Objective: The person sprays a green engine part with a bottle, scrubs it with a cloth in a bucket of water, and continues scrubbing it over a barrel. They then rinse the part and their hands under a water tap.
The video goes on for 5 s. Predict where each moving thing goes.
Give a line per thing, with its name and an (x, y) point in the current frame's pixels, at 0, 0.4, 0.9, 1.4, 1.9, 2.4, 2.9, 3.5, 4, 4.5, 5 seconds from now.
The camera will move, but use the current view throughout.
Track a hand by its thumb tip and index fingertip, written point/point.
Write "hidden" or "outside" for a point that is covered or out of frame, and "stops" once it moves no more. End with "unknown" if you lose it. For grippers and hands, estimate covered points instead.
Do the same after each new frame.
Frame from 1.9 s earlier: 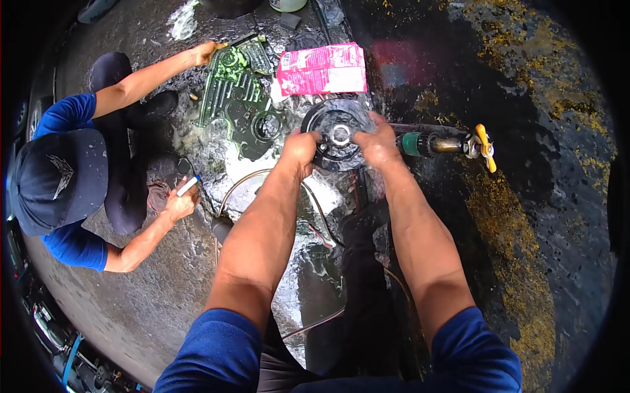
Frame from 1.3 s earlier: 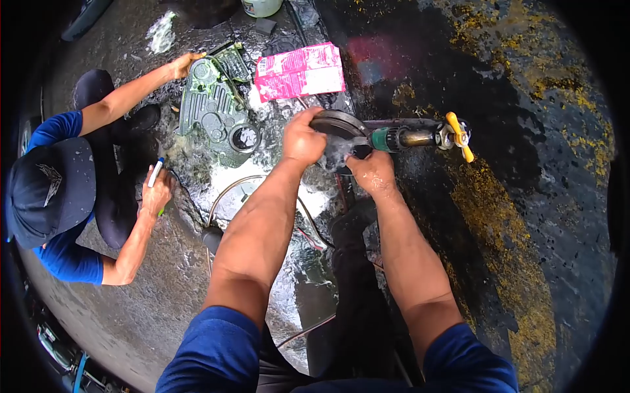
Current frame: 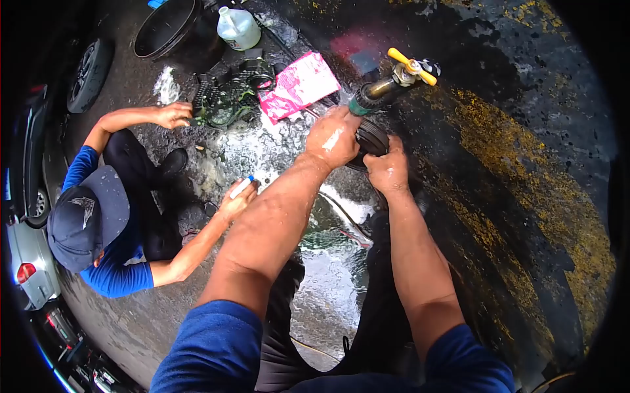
black round metal pulley: (364, 140) (361, 146) (362, 148) (359, 141) (359, 149) (360, 137) (366, 148) (326, 131) (302, 167) (313, 135) (335, 151)
left hand: (352, 141)/(361, 119) (350, 146)/(346, 125) (355, 146)/(360, 126) (343, 144)/(340, 126) (355, 145)/(362, 126) (349, 141)/(346, 123) (358, 144)/(363, 128) (317, 143)/(310, 137) (300, 171)/(285, 176) (320, 152)/(300, 146) (365, 134)/(359, 118)
right hand: (368, 157)/(380, 141) (371, 161)/(379, 146) (369, 156)/(379, 137) (369, 158)/(379, 141) (360, 154)/(373, 134) (372, 154)/(379, 139) (365, 154)/(378, 139) (345, 134)/(349, 131) (335, 78)/(332, 88) (315, 109)/(314, 123) (357, 122)/(348, 123)

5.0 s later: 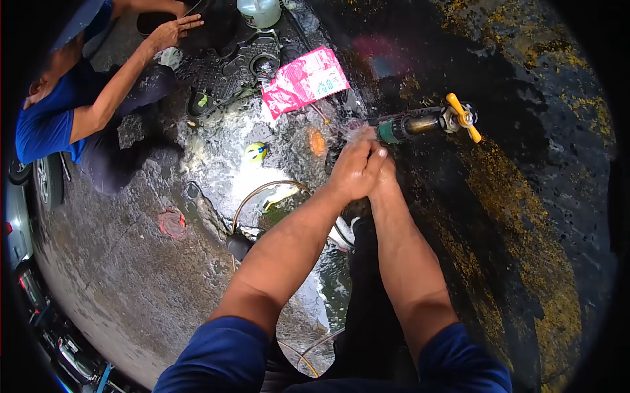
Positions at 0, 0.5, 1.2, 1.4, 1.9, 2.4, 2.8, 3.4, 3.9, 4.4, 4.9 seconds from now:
black round metal pulley: (343, 162) (359, 157) (360, 173) (358, 167) (341, 151) (352, 130) (381, 149) (366, 143) (360, 161) (377, 174) (394, 193)
left hand: (379, 153)/(375, 134) (372, 159)/(370, 141) (385, 148)/(378, 143) (375, 138)/(368, 134) (316, 140)/(330, 138) (351, 158)/(339, 136) (379, 184)/(368, 152) (360, 164)/(354, 145) (375, 165)/(368, 154) (399, 169)/(390, 153) (406, 198)/(397, 188)
right hand: (371, 136)/(361, 135) (384, 137)/(369, 142) (386, 155)/(368, 152) (385, 154)/(370, 155) (383, 137)/(360, 129) (368, 124)/(349, 118) (392, 137)/(373, 133) (415, 262)/(404, 256) (378, 386)/(378, 385) outside outside

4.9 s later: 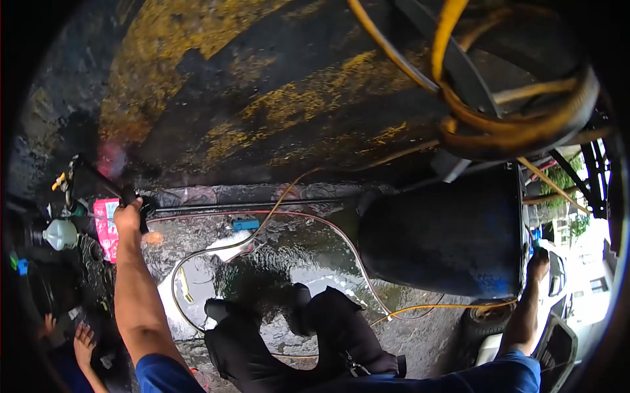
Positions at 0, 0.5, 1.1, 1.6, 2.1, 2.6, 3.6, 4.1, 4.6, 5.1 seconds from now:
black round metal pulley: (135, 208) (116, 204) (106, 226) (96, 227) (99, 221) (100, 231) (111, 234) (120, 229) (114, 229) (117, 243)
blue rectangular sponge: (537, 243) (262, 260) (108, 300) (75, 307) (87, 291) (101, 265) stops
left hand: (139, 199)/(136, 204) (122, 201)/(119, 204) (105, 209)/(104, 217) (99, 215)/(98, 226) (102, 211)/(101, 218) (107, 231)/(102, 235) (120, 226)/(112, 227) (108, 200)/(111, 202) (104, 212)/(113, 216) (108, 241)/(113, 234)
right hand: (536, 250)/(536, 249) (291, 281)/(280, 272) (132, 314)/(128, 310) (89, 310)/(82, 312) (115, 260)/(117, 257) (102, 212)/(103, 224) (105, 223)/(112, 222) (121, 219)/(120, 213) (118, 227)/(118, 213) (98, 212)/(99, 219)

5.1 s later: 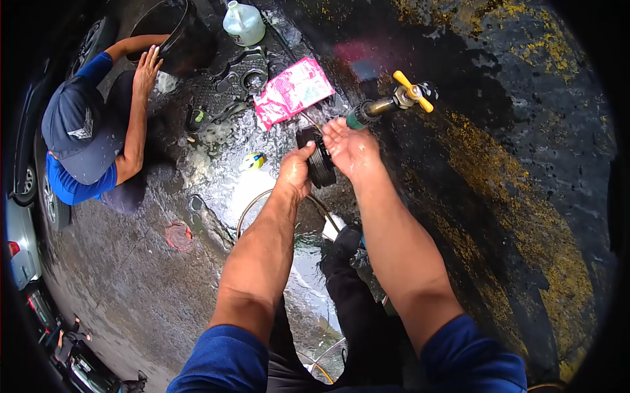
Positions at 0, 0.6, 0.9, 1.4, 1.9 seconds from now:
black round metal pulley: (316, 157) (346, 144) (334, 147) (327, 154) (250, 186)
left hand: (311, 141)/(321, 143) (358, 129)/(355, 134) (333, 128)/(340, 131) (325, 137)/(328, 143) (261, 194)/(253, 188)
right hand: (345, 118)/(338, 124) (419, 125)/(402, 126) (368, 115)/(354, 115) (463, 126)/(451, 126) (435, 98)/(400, 74)

